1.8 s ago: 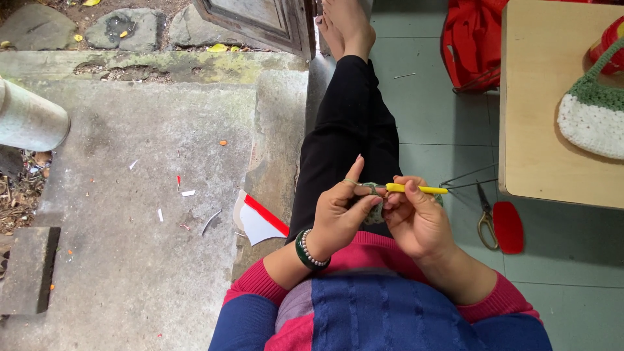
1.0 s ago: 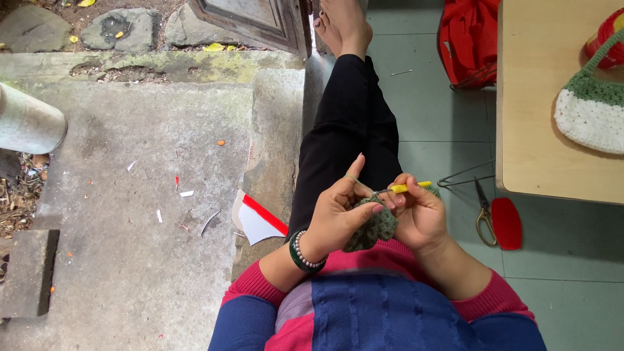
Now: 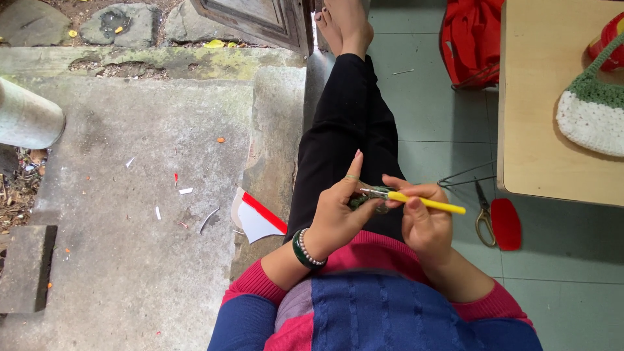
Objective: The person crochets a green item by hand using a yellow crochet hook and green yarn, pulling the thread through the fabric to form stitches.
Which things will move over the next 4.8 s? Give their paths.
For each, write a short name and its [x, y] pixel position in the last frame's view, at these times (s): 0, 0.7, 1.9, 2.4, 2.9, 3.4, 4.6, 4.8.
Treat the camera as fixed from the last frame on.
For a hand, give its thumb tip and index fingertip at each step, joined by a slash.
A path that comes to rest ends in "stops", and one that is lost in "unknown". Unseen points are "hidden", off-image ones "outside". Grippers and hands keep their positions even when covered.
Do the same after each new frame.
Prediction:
yellow crochet hook: [413, 200] [410, 185] [396, 190] [425, 209] [444, 219] [425, 187] [437, 204] [428, 214]
green crocheted piece: [369, 202] [384, 234] [373, 200] [379, 219] [377, 230] [379, 223] [391, 232] [390, 230]
left hand: [380, 204]/[362, 155] [380, 217]/[357, 158] [372, 181]/[348, 153] [375, 206]/[360, 161] [377, 216]/[379, 175] [384, 231]/[381, 190] [384, 227]/[379, 172] [381, 231]/[377, 222]
right hand: [414, 198]/[405, 194] [410, 177]/[405, 184] [405, 188]/[392, 180] [420, 213]/[410, 203] [434, 226]/[421, 215] [419, 178]/[410, 184] [426, 194]/[422, 198] [418, 206]/[415, 201]

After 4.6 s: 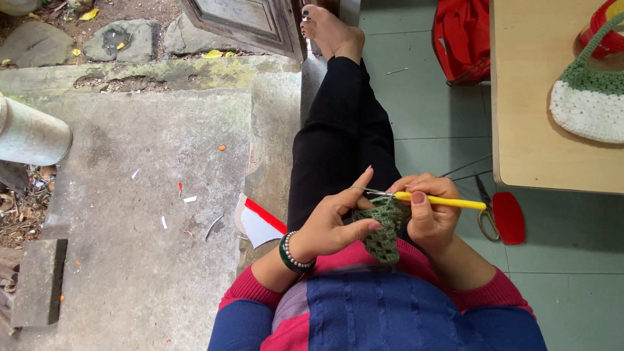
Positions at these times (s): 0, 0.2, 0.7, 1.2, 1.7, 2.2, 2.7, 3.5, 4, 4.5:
yellow crochet hook: [426, 199] [418, 209] [425, 189] [425, 188] [420, 201] [402, 238] [416, 196] [395, 194] [393, 200] [422, 214]
green crocheted piece: [382, 228] [381, 227] [376, 229] [381, 233] [374, 226] [367, 231] [370, 225] [366, 194] [376, 184] [369, 231]
left hand: [375, 224]/[368, 170] [373, 228]/[369, 219] [365, 223]/[360, 165] [369, 227]/[365, 217] [364, 220]/[374, 185] [358, 218]/[372, 182] [361, 203]/[377, 174] [362, 188]/[343, 154] [363, 191]/[341, 157] [368, 213]/[363, 168]
right hand: [415, 189]/[412, 193] [407, 201]/[405, 196] [416, 186]/[415, 187] [427, 184]/[423, 182] [402, 202]/[399, 199] [384, 243]/[382, 231] [412, 192]/[401, 195] [401, 190]/[389, 185] [399, 199]/[389, 188] [414, 222]/[409, 213]

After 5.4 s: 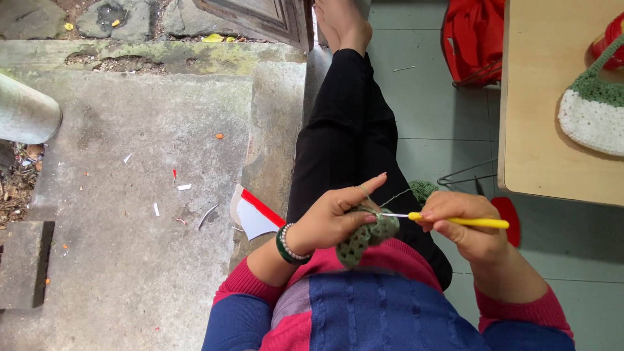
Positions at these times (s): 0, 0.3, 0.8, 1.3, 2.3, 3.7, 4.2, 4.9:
yellow crochet hook: [444, 219] [413, 195] [411, 192] [414, 200] [432, 200] [417, 198] [434, 214] [424, 240]
green crocheted piece: [368, 235] [377, 202] [377, 211] [381, 193] [375, 219] [373, 242] [375, 243] [364, 239]
left hand: [373, 218]/[383, 175] [385, 210]/[375, 157] [382, 195]/[363, 145] [370, 188]/[352, 146] [376, 212]/[391, 183] [366, 223]/[346, 156] [365, 225]/[359, 162] [365, 227]/[364, 166]
right hand: [437, 225]/[426, 220] [421, 190]/[407, 184] [416, 188]/[404, 182] [419, 201]/[411, 193] [438, 198]/[424, 196] [417, 190]/[411, 198] [439, 215]/[429, 211] [404, 235]/[401, 223]

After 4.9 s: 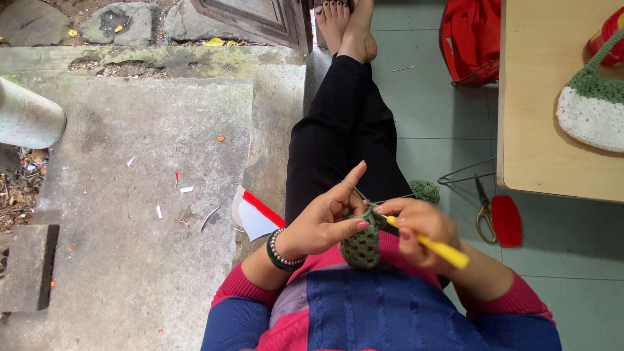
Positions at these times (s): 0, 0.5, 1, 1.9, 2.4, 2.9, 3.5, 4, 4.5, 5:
yellow crochet hook: [421, 239] [402, 246] [404, 191] [400, 198] [434, 208] [437, 211] [408, 188] [401, 189] [413, 198] [440, 210]
green crocheted piece: [362, 239] [356, 224] [370, 214] [374, 184] [367, 228] [363, 233] [368, 217] [367, 186] [373, 211] [367, 231]
left hand: [363, 226]/[361, 166] [352, 216]/[364, 170] [360, 208]/[365, 156] [367, 190]/[346, 149] [370, 208]/[367, 162] [370, 219]/[375, 172] [382, 212]/[367, 156] [367, 182]/[332, 153] [363, 193]/[341, 151] [370, 209]/[372, 166]
right hand: [401, 234]/[398, 222] [381, 246]/[378, 239] [411, 185]/[399, 185] [407, 198]/[396, 190] [422, 212]/[413, 204] [428, 215]/[418, 209] [417, 181]/[404, 181] [405, 185]/[394, 179] [415, 200]/[406, 191] [431, 216]/[422, 210]

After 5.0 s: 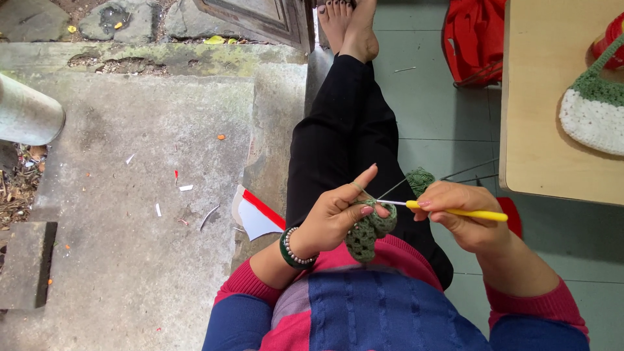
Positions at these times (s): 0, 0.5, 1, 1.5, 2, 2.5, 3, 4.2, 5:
yellow crochet hook: [443, 210] [416, 184] [420, 225] [411, 233] [414, 240] [408, 190] [406, 188] [438, 220] [409, 190]
green crocheted piece: [369, 230] [368, 219] [371, 237] [366, 234] [359, 225] [369, 223] [365, 216] [364, 233] [367, 214]
left hand: [372, 208]/[374, 165] [380, 217]/[377, 163] [371, 220]/[376, 179] [369, 213]/[374, 171] [361, 211]/[374, 171] [367, 206]/[380, 168] [374, 198]/[363, 157] [370, 220]/[379, 177] [384, 212]/[376, 157]
right hand: [433, 215]/[424, 209] [418, 175]/[411, 178] [411, 228]/[417, 222] [390, 240]/[390, 222] [394, 240]/[392, 233] [417, 182]/[404, 183] [414, 182]/[403, 179] [424, 223]/[418, 219] [418, 185]/[408, 181]

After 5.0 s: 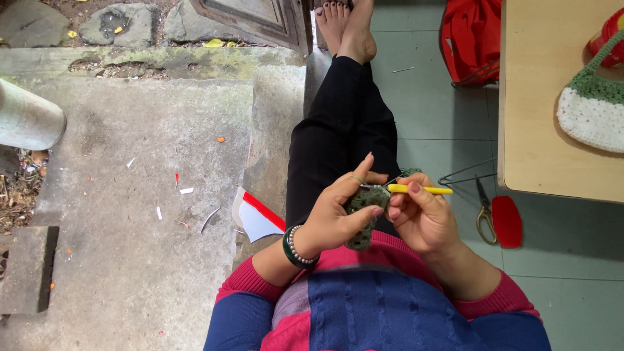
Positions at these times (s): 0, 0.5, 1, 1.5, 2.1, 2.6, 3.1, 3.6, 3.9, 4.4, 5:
yellow crochet hook: [408, 189] [401, 192] [428, 206] [449, 210] [409, 190] [401, 193] [428, 210] [434, 232] [438, 235] [423, 194] [417, 192]
green crocheted piece: [365, 214] [367, 168] [374, 220] [368, 235] [368, 224] [376, 181] [371, 216] [367, 235] [365, 232] [383, 218] [374, 236]
left hand: [382, 211]/[373, 156] [375, 180]/[355, 159] [376, 206]/[370, 164] [367, 222]/[387, 187] [377, 200]/[374, 166] [368, 185]/[336, 152] [367, 198]/[351, 152] [370, 215]/[375, 169] [370, 214]/[376, 167] [395, 215]/[381, 160] [372, 231]/[367, 158]
right hand: [416, 184]/[406, 180] [408, 186]/[397, 181] [426, 213]/[418, 203] [439, 222]/[431, 213] [417, 184]/[406, 182] [411, 189]/[399, 182] [419, 217]/[415, 206] [418, 236]/[416, 227] [421, 238]/[415, 230] [428, 185]/[418, 187] [420, 187]/[413, 190]

